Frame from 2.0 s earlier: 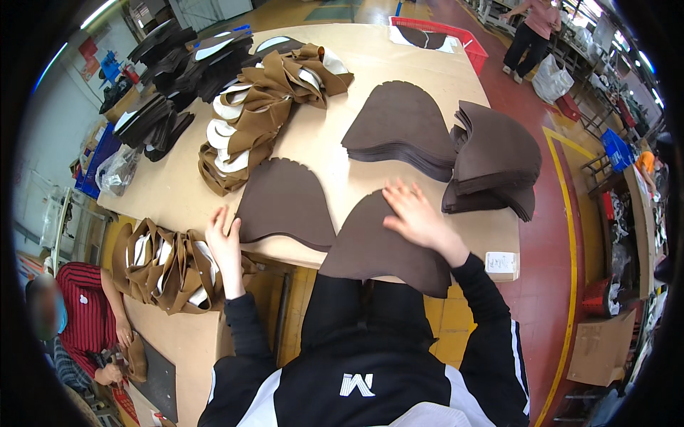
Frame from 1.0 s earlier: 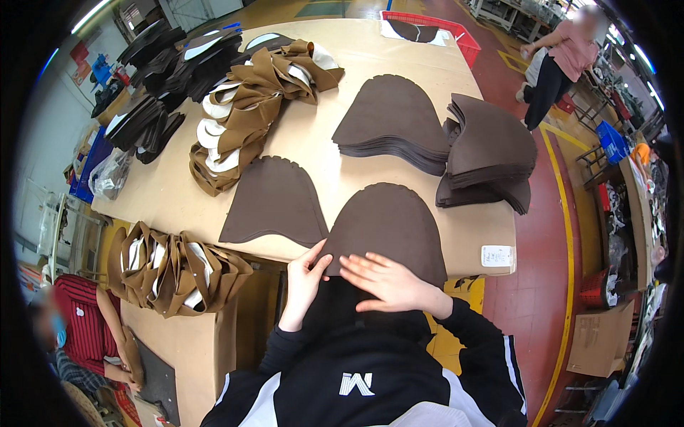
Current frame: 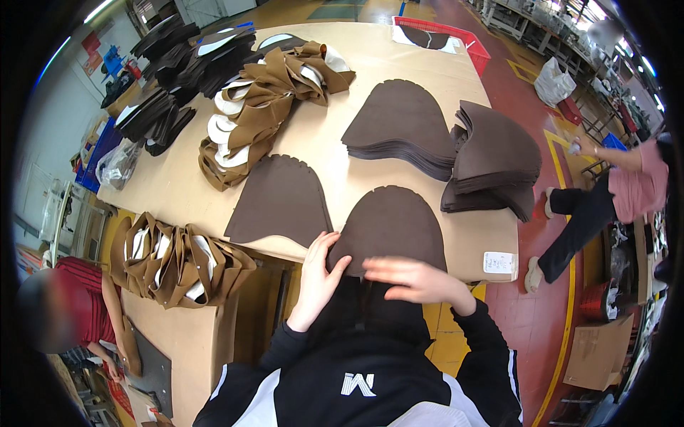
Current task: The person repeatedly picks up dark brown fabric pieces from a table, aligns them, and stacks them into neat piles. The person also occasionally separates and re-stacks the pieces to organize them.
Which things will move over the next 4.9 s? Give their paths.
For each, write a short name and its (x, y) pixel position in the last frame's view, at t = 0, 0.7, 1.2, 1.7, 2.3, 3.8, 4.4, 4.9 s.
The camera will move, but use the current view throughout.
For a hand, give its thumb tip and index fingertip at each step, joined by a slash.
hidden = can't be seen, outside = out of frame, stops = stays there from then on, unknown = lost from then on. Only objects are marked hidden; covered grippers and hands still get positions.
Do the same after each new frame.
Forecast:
dark brown fabric piece: (389, 233) (301, 207) (280, 202) (280, 202) hidden hidden hidden hidden
dark brown fabric piece: hidden (393, 236) (393, 236) (375, 227) (281, 205) hidden hidden hidden
dark brown fabric piece: hidden hidden hidden hidden (390, 233) (281, 203) (281, 203) hidden
dark brown fabric piece: hidden hidden hidden hidden hidden (391, 233) (391, 233) (284, 200)
left hand: (345, 255)/(337, 233) (259, 225)/(252, 203) (339, 265)/(328, 244) (303, 239)/(302, 223) (333, 269)/(322, 249) (339, 264)/(325, 256) (324, 252)/(321, 243) (260, 225)/(255, 221)
right hand: (386, 294)/(370, 268) (379, 252)/(369, 223) (369, 307)/(353, 273) (381, 299)/(363, 268) (367, 309)/(352, 273) (376, 295)/(366, 261) (358, 311)/(338, 278) (376, 234)/(373, 200)

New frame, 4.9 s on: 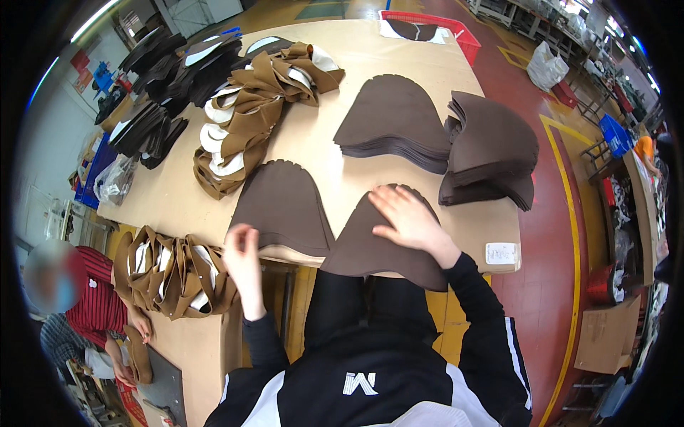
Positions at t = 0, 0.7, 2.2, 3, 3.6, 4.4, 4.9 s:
dark brown fabric piece: (383, 241) (391, 231) (274, 210) (274, 210) (274, 210) hidden hidden
dark brown fabric piece: hidden hidden (390, 231) (384, 233) (376, 231) (275, 207) (275, 207)
dark brown fabric piece: hidden hidden hidden hidden hidden (387, 231) (355, 225)
left hand: (257, 233)/(252, 229) (341, 259)/(334, 250) (320, 274)/(338, 244) (321, 267)/(332, 248) (319, 250)/(314, 232) (341, 269)/(325, 260) (285, 238)/(282, 233)
right hand: (374, 233)/(369, 199) (381, 304)/(363, 277) (366, 308)/(348, 277) (376, 292)/(361, 260) (388, 316)/(366, 302) (389, 289)/(373, 270) (412, 221)/(409, 192)

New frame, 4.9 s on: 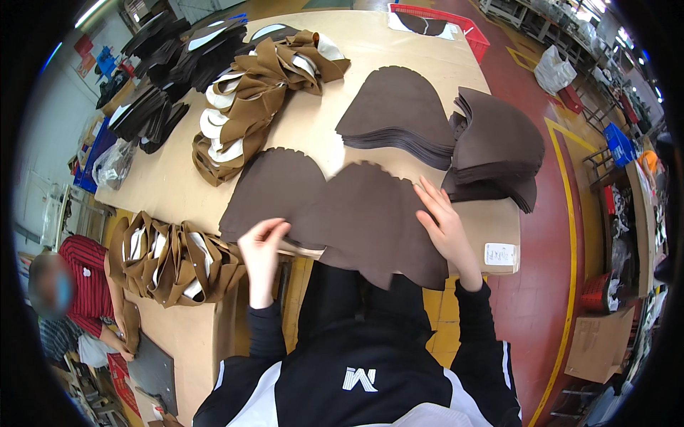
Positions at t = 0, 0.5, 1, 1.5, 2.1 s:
dark brown fabric piece: (355, 217) (277, 199) (271, 196) (271, 192) (264, 192)
left hand: (284, 226)/(281, 221) (217, 227)/(216, 224) (278, 240)/(265, 206) (320, 255)/(339, 224) (301, 259)/(310, 228)
right hand: (414, 217)/(413, 187) (371, 306)/(354, 286) (369, 267)/(364, 228) (364, 280)/(352, 250) (367, 279)/(353, 250)

